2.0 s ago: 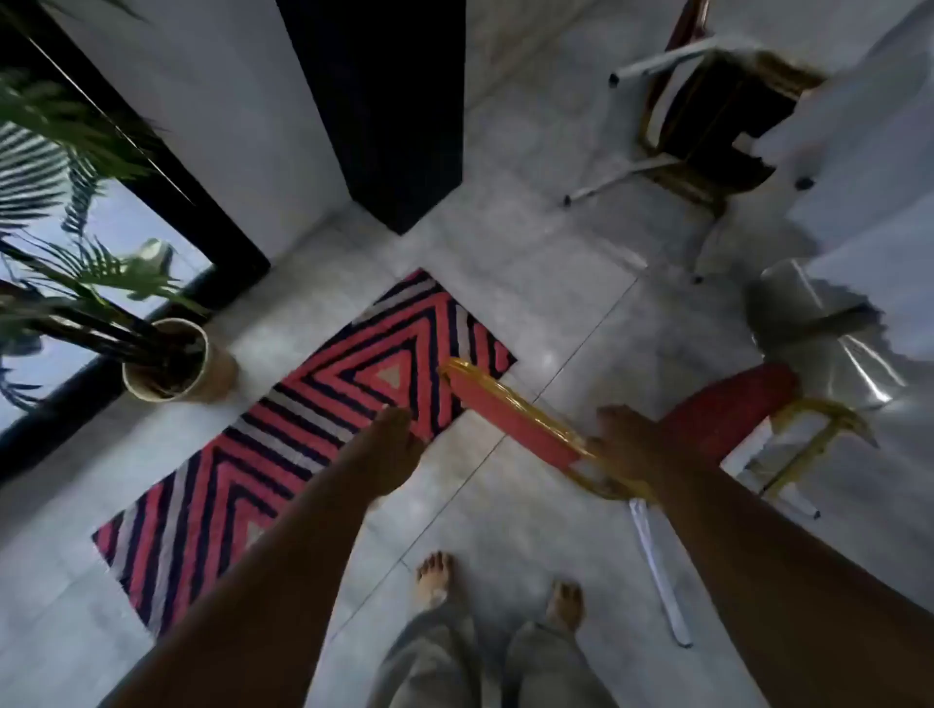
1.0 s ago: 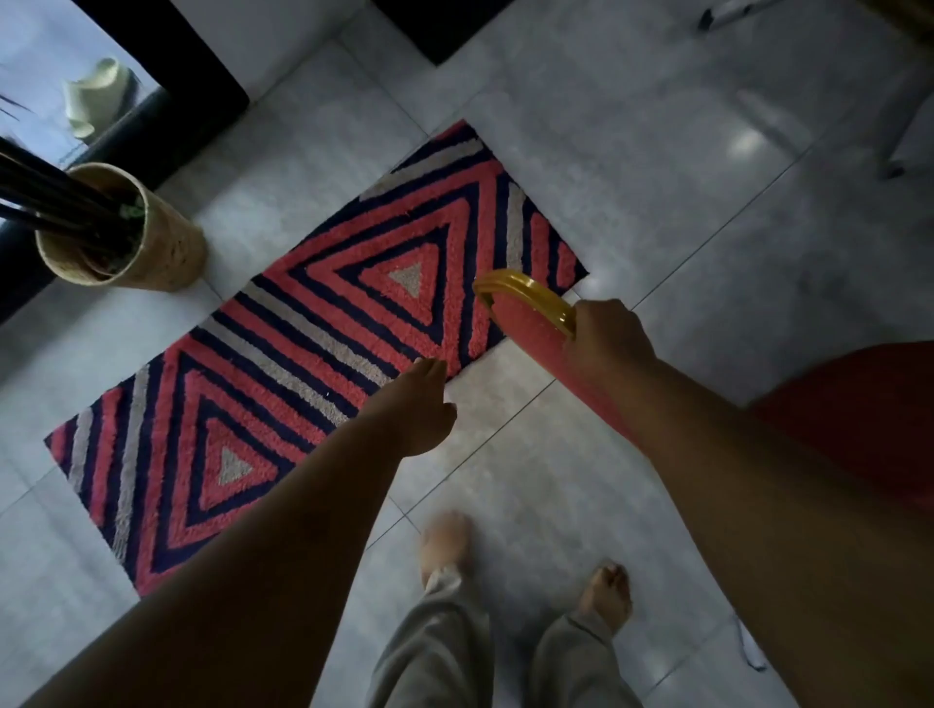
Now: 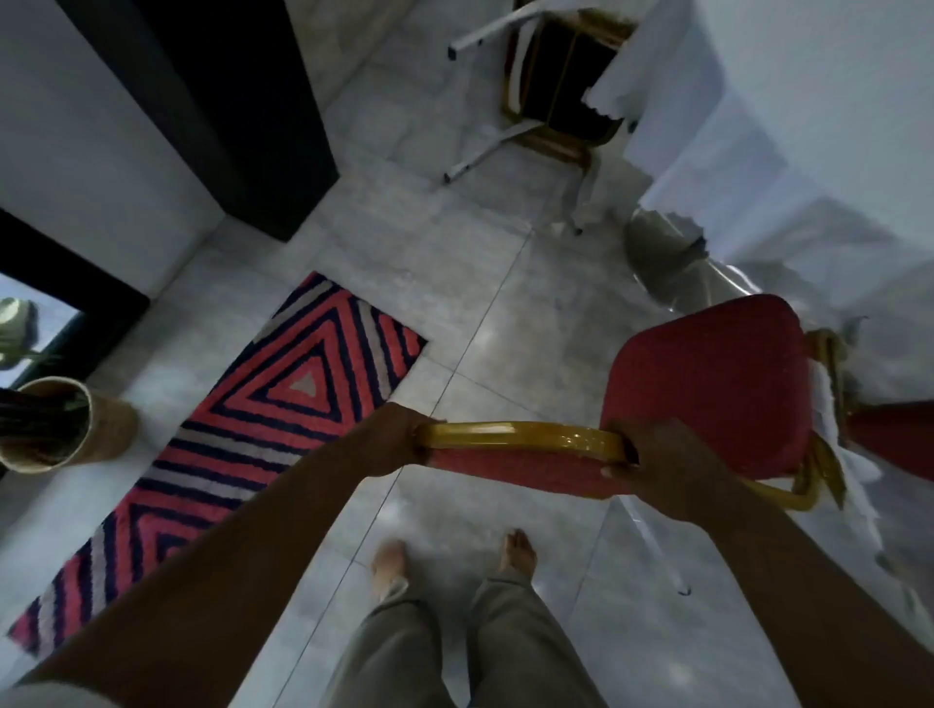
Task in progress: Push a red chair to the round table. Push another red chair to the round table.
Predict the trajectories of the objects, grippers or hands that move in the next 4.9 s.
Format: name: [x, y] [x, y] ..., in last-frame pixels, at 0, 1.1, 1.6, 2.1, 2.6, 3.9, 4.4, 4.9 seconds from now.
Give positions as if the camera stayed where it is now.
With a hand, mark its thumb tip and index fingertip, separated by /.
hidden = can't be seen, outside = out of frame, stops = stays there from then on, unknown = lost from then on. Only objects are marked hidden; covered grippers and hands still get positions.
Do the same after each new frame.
red chair with gold frame: [671, 416] outside outside [927, 392] [888, 364] outside [691, 312] [691, 312]
left hand: [431, 464]/[439, 436] [868, 464]/[882, 447] outside outside [803, 415]/[825, 404] [858, 336]/[879, 316] outside outside
right hand: [602, 471]/[601, 455] outside outside outside outside outside outside outside

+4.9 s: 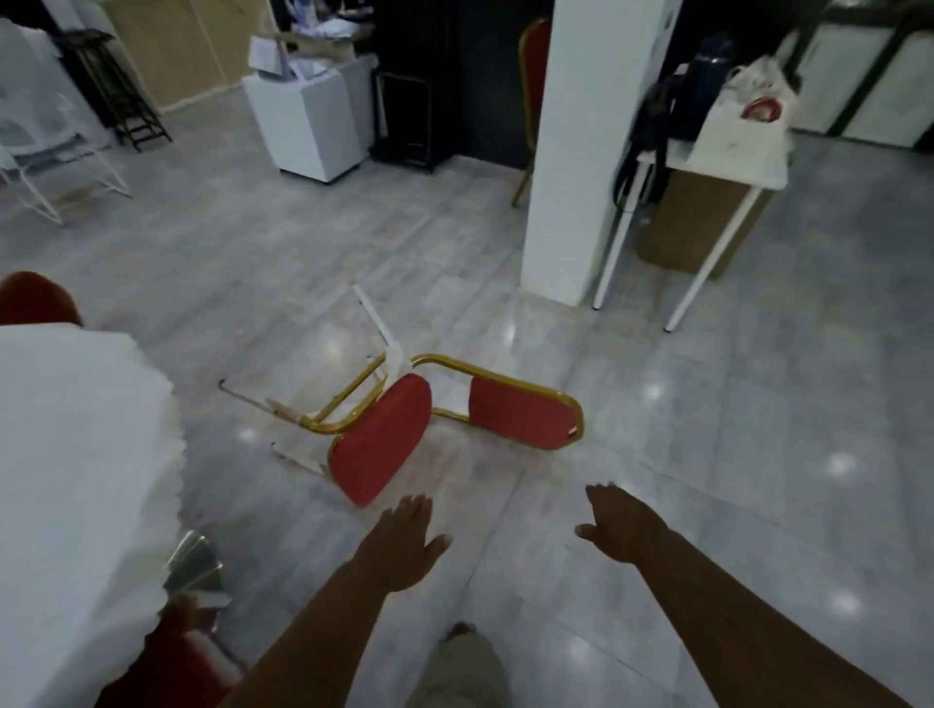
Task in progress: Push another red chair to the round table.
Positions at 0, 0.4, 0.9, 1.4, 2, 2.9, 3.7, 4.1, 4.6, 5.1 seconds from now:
red chair with gold frame: [409, 416] [409, 416] [409, 416] [409, 416] [422, 400] [409, 371] [363, 306] [341, 315] [306, 310] [295, 309]
left hand: [460, 525]/[426, 491] [507, 405]/[478, 395] [525, 375]/[496, 376] [507, 373]/[486, 389] [557, 386]/[543, 406] [590, 374]/[574, 402] [500, 259]/[484, 267] [448, 225]/[442, 232] [356, 178]/[348, 184] [349, 198]/[338, 205]
right hand: [576, 520]/[593, 482] [596, 416]/[610, 395] [584, 361]/[582, 353] [532, 352]/[521, 351] [532, 375]/[525, 390] [529, 336]/[529, 349] [424, 208]/[426, 210] [378, 202]/[371, 204] [310, 179]/[298, 183] [293, 181]/[299, 190]

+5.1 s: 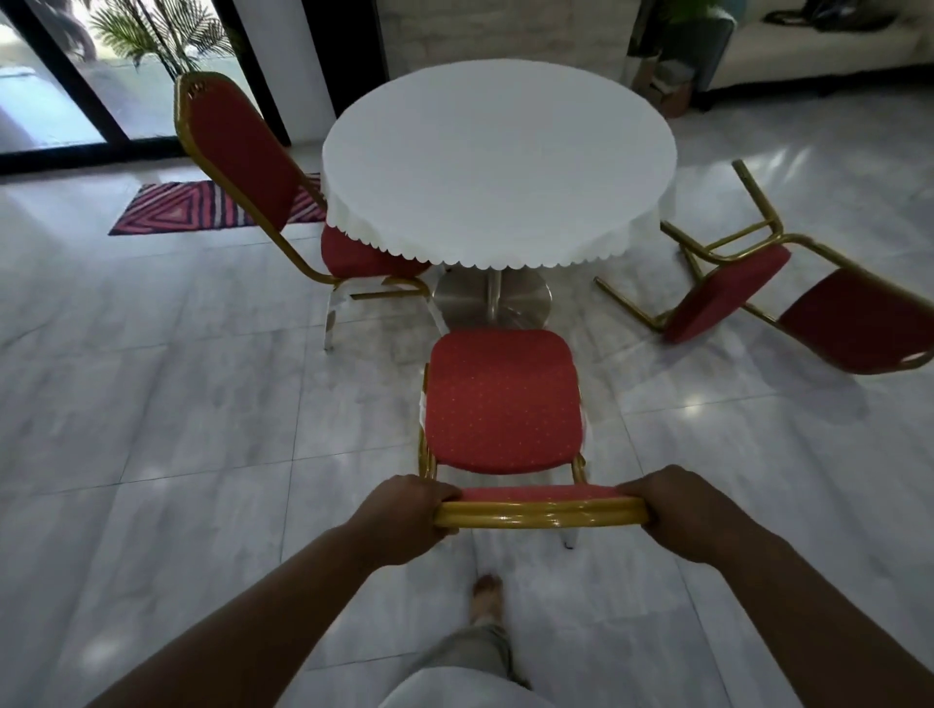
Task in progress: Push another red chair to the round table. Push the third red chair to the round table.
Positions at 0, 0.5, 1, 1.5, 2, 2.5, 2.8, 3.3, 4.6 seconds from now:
red chair with gold frame: [508, 431] [517, 357] [527, 326] [529, 333] [651, 269] stops
left hand: [463, 523]/[470, 497] [492, 392]/[496, 371] [516, 334]/[509, 324] [525, 343]/[520, 329] [720, 274]/[679, 254] outside/[889, 292] outside outside outside/[925, 356]
right hand: [642, 512]/[610, 505] [653, 376]/[633, 382] [655, 314]/[642, 324] [660, 320]/[646, 326] [756, 326]/[763, 279] outside outside outside [928, 320]/[899, 325]

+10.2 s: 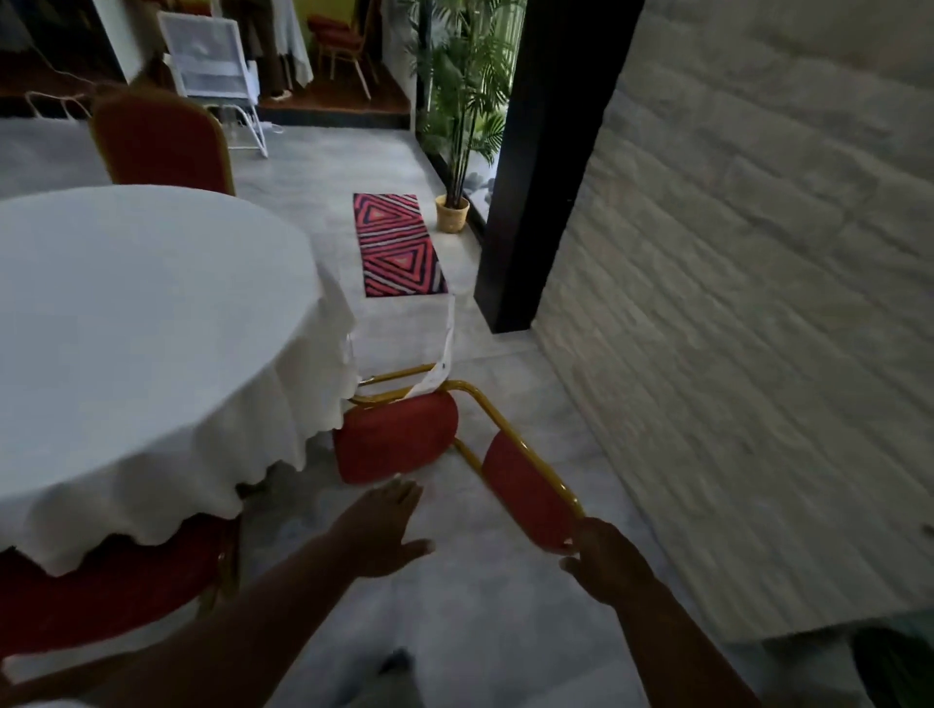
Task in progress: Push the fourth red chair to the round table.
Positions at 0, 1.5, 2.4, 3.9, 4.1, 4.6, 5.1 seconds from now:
red chair with gold frame: [445, 438] [449, 445] [450, 392] [440, 309] [441, 313] [424, 334] [393, 338]
left hand: [441, 539]/[420, 481] [558, 547]/[522, 560] [601, 456]/[540, 458] [544, 267]/[517, 243] [550, 260]/[528, 225] [530, 264]/[503, 241] [497, 268]/[468, 246]
right hand: [558, 564]/[576, 536] [591, 537]/[593, 542] [583, 402]/[577, 415] [548, 213]/[516, 193] [542, 207]/[512, 190] [514, 220]/[488, 197] [482, 220]/[451, 197]

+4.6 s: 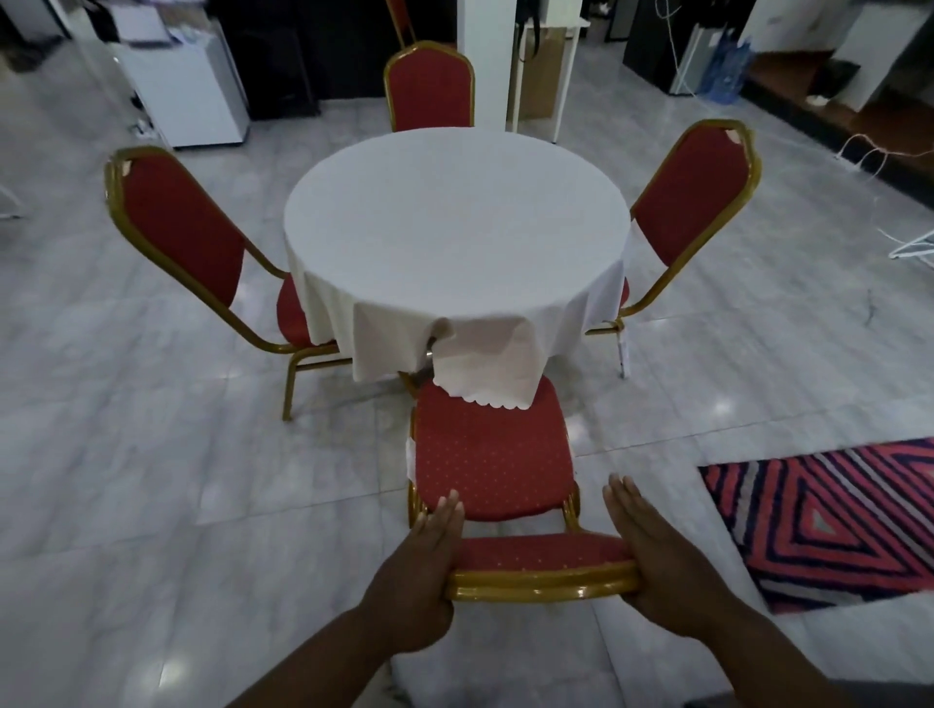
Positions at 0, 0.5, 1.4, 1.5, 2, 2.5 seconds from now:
red chair with gold frame: [499, 482] [499, 441] [480, 391] [479, 390] [480, 393] [475, 373]
left hand: [446, 582]/[460, 498] [436, 505]/[437, 428] [438, 442]/[428, 377] [438, 441]/[430, 376] [437, 443]/[431, 378] [482, 414]/[467, 357]
right hand: [607, 575]/[612, 483] [581, 490]/[588, 410] [551, 430]/[557, 362] [551, 432]/[558, 363] [554, 432]/[558, 364] [562, 441]/[567, 364]

